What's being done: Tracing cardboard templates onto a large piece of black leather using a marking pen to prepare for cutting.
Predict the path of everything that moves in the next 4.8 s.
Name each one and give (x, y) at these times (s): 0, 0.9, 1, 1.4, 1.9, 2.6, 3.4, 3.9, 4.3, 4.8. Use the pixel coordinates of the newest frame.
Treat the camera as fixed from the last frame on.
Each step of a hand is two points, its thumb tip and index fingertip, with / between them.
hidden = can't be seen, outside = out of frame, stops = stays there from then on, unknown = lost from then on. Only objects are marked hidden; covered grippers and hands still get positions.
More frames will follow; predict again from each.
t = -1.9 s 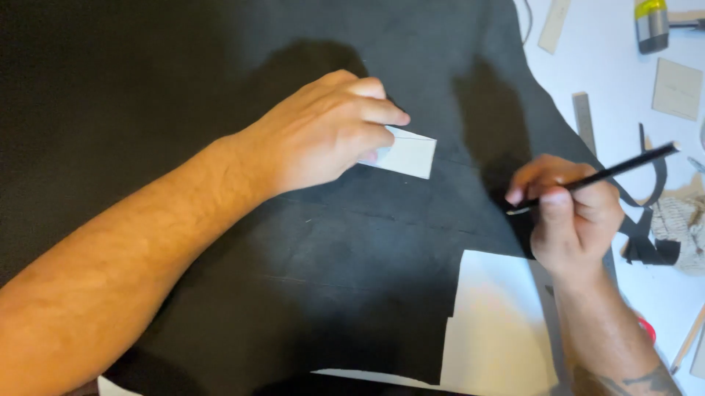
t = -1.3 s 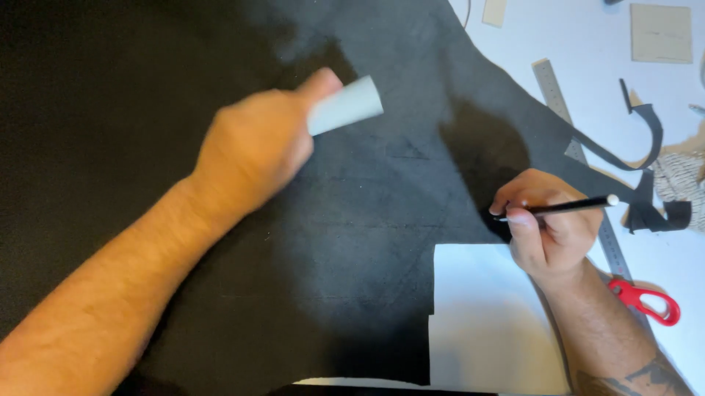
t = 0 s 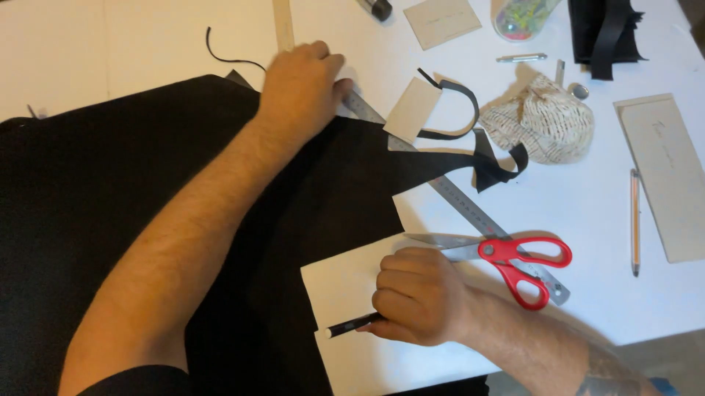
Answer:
black marking pen: (358, 323) (347, 324) (343, 319) (343, 326) (348, 319) (345, 327) (421, 170) (440, 156) (447, 152) (510, 215)
rectangular cardboard template: (412, 109) (412, 109) (412, 109) (412, 109) (397, 115) (419, 87) (409, 89) (427, 80) stops
notched trapezoid cardboard template: (401, 144) (401, 144) (401, 144) (401, 144) (401, 144) (401, 144) (414, 183) (410, 164) (407, 149) (406, 128)
large black leather sheet: (187, 236) (118, 296) (119, 288) (114, 291) (135, 251) stops
steel ruler: (443, 186) (443, 186) (443, 186) (443, 186) (444, 185) (457, 169) (443, 156) (460, 148) (457, 148) (455, 155)
left hand: (349, 84)/(335, 68) (169, 244)/(194, 222) (170, 244)/(195, 221) (209, 278)/(219, 227) (377, 164)/(405, 152) (434, 156)/(413, 100) (405, 150)/(402, 150) (404, 149)/(409, 150) (391, 149)/(403, 136) (377, 137)/(396, 130)
right hand: (358, 325)/(396, 309) (343, 331)/(373, 312) (340, 327)/(372, 310) (342, 332)/(375, 315) (354, 321)/(390, 307) (353, 329)/(388, 312) (421, 188)/(429, 176) (438, 173)/(452, 162) (446, 167)/(460, 174) (492, 214)/(479, 216)

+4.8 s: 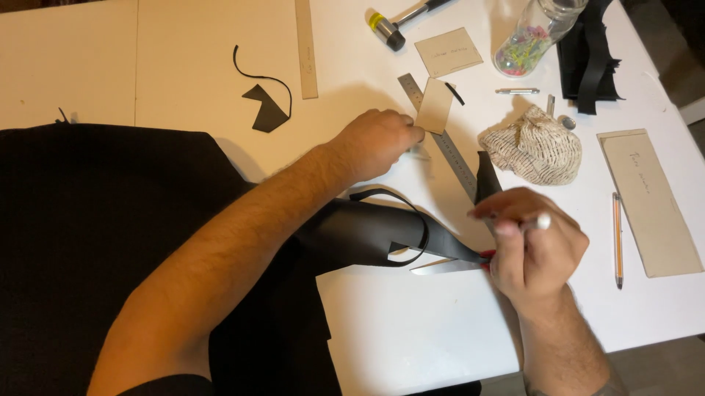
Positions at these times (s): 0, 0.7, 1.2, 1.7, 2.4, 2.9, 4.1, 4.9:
black marking pen: (518, 221) (383, 243) (390, 234) (463, 196) (444, 205) (389, 223) (421, 168) (402, 234)
notched trapezoid cardboard template: (415, 147) (218, 161) (215, 193) (306, 194) (357, 192) (331, 238) stops
large black leather sheet: (143, 247) (159, 254) (45, 290) (45, 290) (140, 238) (121, 265) (157, 270) (157, 270)
left hand: (388, 154)/(405, 149) (218, 177)/(210, 182) (211, 215)/(214, 177) (296, 189)/(300, 177) (351, 185)/(352, 180) (321, 227)/(324, 223) (327, 251)/(320, 230) (306, 234)/(309, 238)
right hand: (503, 219)/(489, 223) (389, 249)/(379, 227) (375, 241)/(378, 249) (447, 201)/(433, 215) (423, 209)/(414, 227) (368, 229)/(372, 250) (416, 167)/(421, 163) (369, 248)/(371, 239)

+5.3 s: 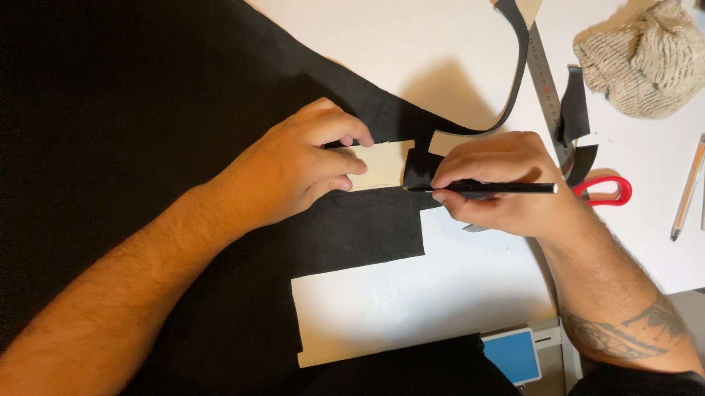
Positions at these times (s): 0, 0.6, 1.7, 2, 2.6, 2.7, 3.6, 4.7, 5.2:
black marking pen: (483, 188) (477, 187) (473, 192) (470, 191) (430, 205) (421, 207) (499, 176) (463, 172) (455, 151)
notched trapezoid cardboard template: (374, 166) (375, 166) (373, 167) (371, 167) (371, 168) (370, 168) (371, 167) (389, 165) (392, 165)
left hand: (355, 177)/(353, 175) (353, 179)/(352, 172) (352, 166)/(355, 182) (356, 167)/(354, 182) (365, 182)/(351, 192) (364, 182)/(347, 192) (361, 181)/(347, 185) (373, 177)/(357, 188) (372, 179)/(373, 183)
right hand: (429, 192)/(437, 192) (425, 190)/(433, 189) (420, 192)/(427, 191) (416, 196)/(421, 191) (386, 208)/(387, 203) (380, 213)/(380, 205) (432, 178)/(432, 180) (423, 180)/(423, 179) (419, 163)/(425, 160)

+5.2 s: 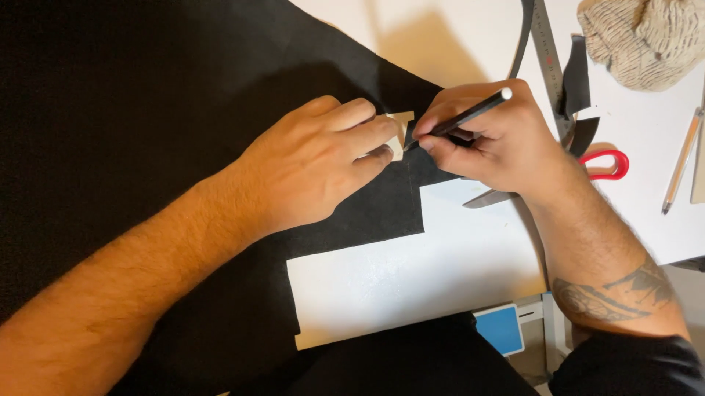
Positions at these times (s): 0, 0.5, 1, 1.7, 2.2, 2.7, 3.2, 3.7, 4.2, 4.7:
black marking pen: (457, 121) (470, 90) (476, 92) (482, 85) (478, 85) (478, 90) (476, 99) (466, 109) (449, 110) (411, 115)
notched trapezoid cardboard template: (390, 136) (390, 138) (391, 139) (391, 139) (390, 140) (373, 138) stops
left hand: (369, 152)/(370, 156) (374, 154)/(378, 155) (379, 155)/(378, 155) (384, 156)/(378, 152) (379, 155)/(377, 152) (375, 181)/(389, 152) (396, 221)/(391, 154) (396, 221)/(391, 147) (401, 223)/(388, 145) (405, 224)/(386, 145)
right hand: (419, 134)/(425, 132) (429, 103)/(436, 112) (434, 103)/(439, 111) (441, 96)/(444, 108) (435, 93)/(441, 104) (437, 94)/(441, 102) (432, 101)/(435, 106) (418, 111)/(417, 111) (399, 114)/(397, 113) (371, 124)/(368, 117)

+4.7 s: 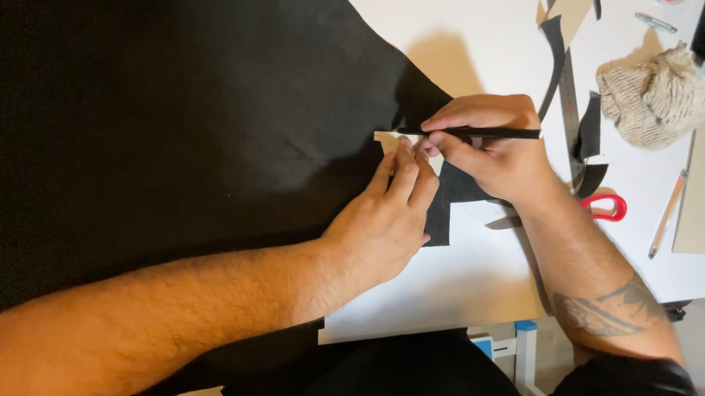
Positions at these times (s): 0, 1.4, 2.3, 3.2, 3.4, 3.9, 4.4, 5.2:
black marking pen: (467, 132) (468, 118) (438, 119) (443, 125) (442, 128) (441, 137) (441, 141) (441, 145)
left hand: (430, 234)/(428, 157) (431, 231)/(426, 161) (422, 226)/(417, 186) (423, 235)/(417, 194) (437, 246)/(420, 172) (437, 260)/(437, 185) (441, 258)/(433, 186) (439, 257)/(431, 188)
right hand: (429, 135)/(426, 129) (420, 116)/(416, 117) (399, 118)/(402, 125) (403, 123)/(406, 133) (401, 130)/(407, 138) (400, 141)/(406, 153) (399, 147)/(408, 158) (399, 155)/(410, 165)

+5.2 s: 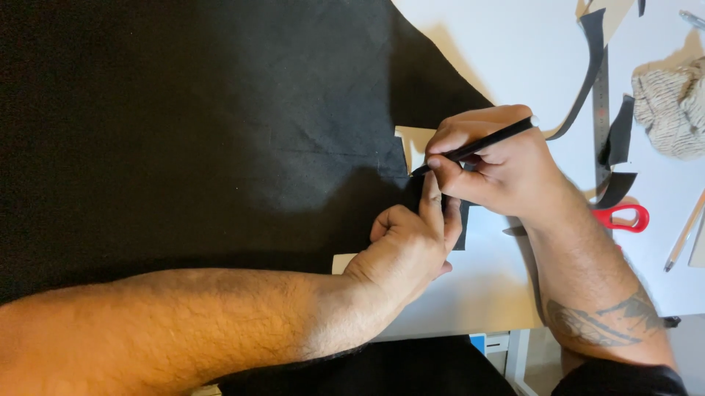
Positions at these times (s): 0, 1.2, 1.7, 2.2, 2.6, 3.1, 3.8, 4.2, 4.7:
black marking pen: (473, 147) (622, 95) (625, 71) (588, 81) (581, 89) (579, 91) (479, 74) (468, 79) (472, 79)
notched trapezoid cardboard template: (421, 147) (466, 145) (398, 80) (336, 119) (337, 125) (334, 126) (327, 128) stops
left hand: (453, 261)/(450, 189) (433, 132)/(449, 130) (390, 38)/(408, 35) (323, 81)/(337, 70) (323, 83)/(334, 88) (319, 92)/(332, 87) (310, 160)/(331, 99) (309, 158)/(321, 124) (315, 144)/(315, 122)
right hand: (425, 155)/(436, 166) (579, 75)/(563, 89) (591, 55)/(581, 62) (560, 69)/(543, 81) (555, 74)/(544, 85) (551, 77)/(543, 84) (426, 79)/(427, 83) (423, 82)/(423, 87) (428, 78)/(426, 85)

